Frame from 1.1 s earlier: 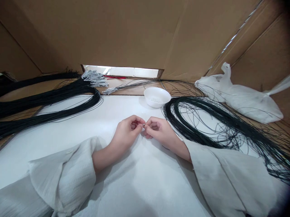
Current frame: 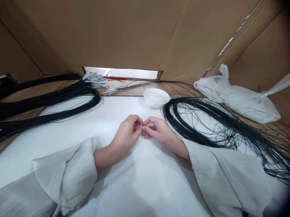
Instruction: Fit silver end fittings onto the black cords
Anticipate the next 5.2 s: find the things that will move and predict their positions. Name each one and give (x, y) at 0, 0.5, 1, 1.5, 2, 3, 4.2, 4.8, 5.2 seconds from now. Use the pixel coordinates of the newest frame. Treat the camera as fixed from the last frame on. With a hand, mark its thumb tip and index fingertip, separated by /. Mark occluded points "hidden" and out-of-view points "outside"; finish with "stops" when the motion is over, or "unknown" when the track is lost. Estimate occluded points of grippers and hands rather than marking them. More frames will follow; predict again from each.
small bunch of black cords: (145, 128) (144, 128) (145, 128) (145, 128) (144, 126) (146, 128) (146, 124) (150, 121) (149, 127)
left hand: (140, 127)/(144, 126) (138, 128)/(145, 124) (141, 125)/(144, 123) (139, 123)/(143, 120) (139, 122)/(143, 120) (139, 123)/(144, 125) (138, 121)/(140, 122) (141, 117)/(143, 119) (139, 119)/(140, 120)
right hand: (142, 128)/(144, 129) (141, 128)/(144, 128) (141, 127)/(143, 129) (142, 128)/(143, 127) (142, 126)/(144, 127) (146, 131)/(143, 128) (146, 125)/(147, 125) (147, 121)/(149, 123) (147, 126)/(147, 126)

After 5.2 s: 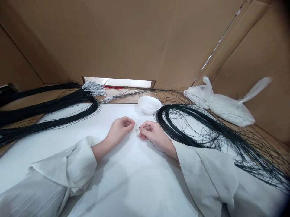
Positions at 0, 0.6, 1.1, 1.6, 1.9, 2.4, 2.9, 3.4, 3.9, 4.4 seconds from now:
silver end fitting: (135, 124) (138, 131) stops
left hand: (134, 125)/(135, 125) (138, 132)/(138, 130) stops

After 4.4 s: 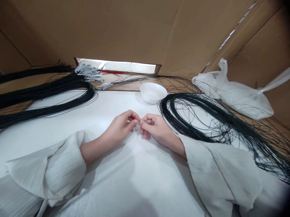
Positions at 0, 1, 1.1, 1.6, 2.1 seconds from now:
left hand: (138, 121)/(140, 122) (135, 120)/(140, 114) (136, 120)/(139, 114) (136, 120)/(139, 117) (134, 119)/(138, 119)

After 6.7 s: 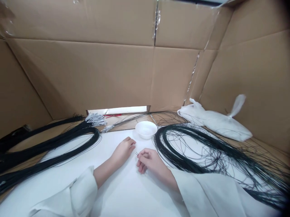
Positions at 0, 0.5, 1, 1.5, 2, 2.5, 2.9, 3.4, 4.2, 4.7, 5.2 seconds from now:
small bunch of black cords: (140, 156) (138, 159) (134, 170) (135, 167) stops
left hand: (133, 145)/(136, 145) (133, 147)/(135, 150) (126, 162)/(128, 164) (131, 161)/(132, 163) (132, 162)/(134, 163) (132, 162)/(134, 163) (132, 163)/(134, 165) (132, 163)/(134, 164) (132, 164)/(134, 165) stops
right hand: (137, 155)/(139, 158) (137, 158)/(136, 159) (132, 169)/(132, 172) (131, 166)/(133, 171) (133, 168)/(135, 172) (133, 167)/(134, 171) (133, 166)/(134, 170) (133, 167)/(134, 170) (136, 171)/(135, 171) (135, 168)/(136, 171) (132, 165)/(134, 170)

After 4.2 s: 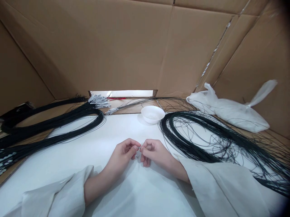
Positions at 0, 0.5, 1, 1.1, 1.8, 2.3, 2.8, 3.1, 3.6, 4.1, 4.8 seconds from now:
small bunch of black cords: (143, 150) (143, 150) (142, 149) (142, 149) (142, 149) (148, 141) (150, 138) (150, 139) (151, 155) (152, 157) (152, 158)
left hand: (139, 146)/(141, 147) (139, 147)/(142, 148) (137, 147)/(140, 147) (137, 148)/(140, 146) (137, 148)/(141, 146) (133, 137)/(136, 135) (142, 129)/(144, 131) (142, 130)/(144, 132) (137, 145)/(137, 144) (138, 144)/(138, 145) (139, 145)/(141, 146)
right hand: (142, 153)/(142, 153) (142, 151)/(143, 153) (139, 148)/(140, 152) (138, 148)/(140, 151) (142, 153)/(140, 152) (148, 141)/(147, 139) (149, 135)/(149, 135) (147, 136)/(146, 137) (142, 149)/(140, 150) (140, 149)/(141, 153) (142, 150)/(141, 153)

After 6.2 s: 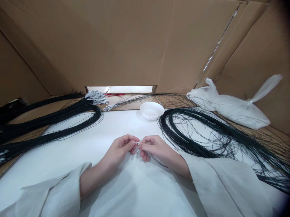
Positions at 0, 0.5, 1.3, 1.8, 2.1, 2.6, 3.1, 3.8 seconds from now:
small bunch of black cords: (151, 156) (151, 156) (151, 156) (151, 156) (150, 156) (148, 155) (144, 150) (142, 148)

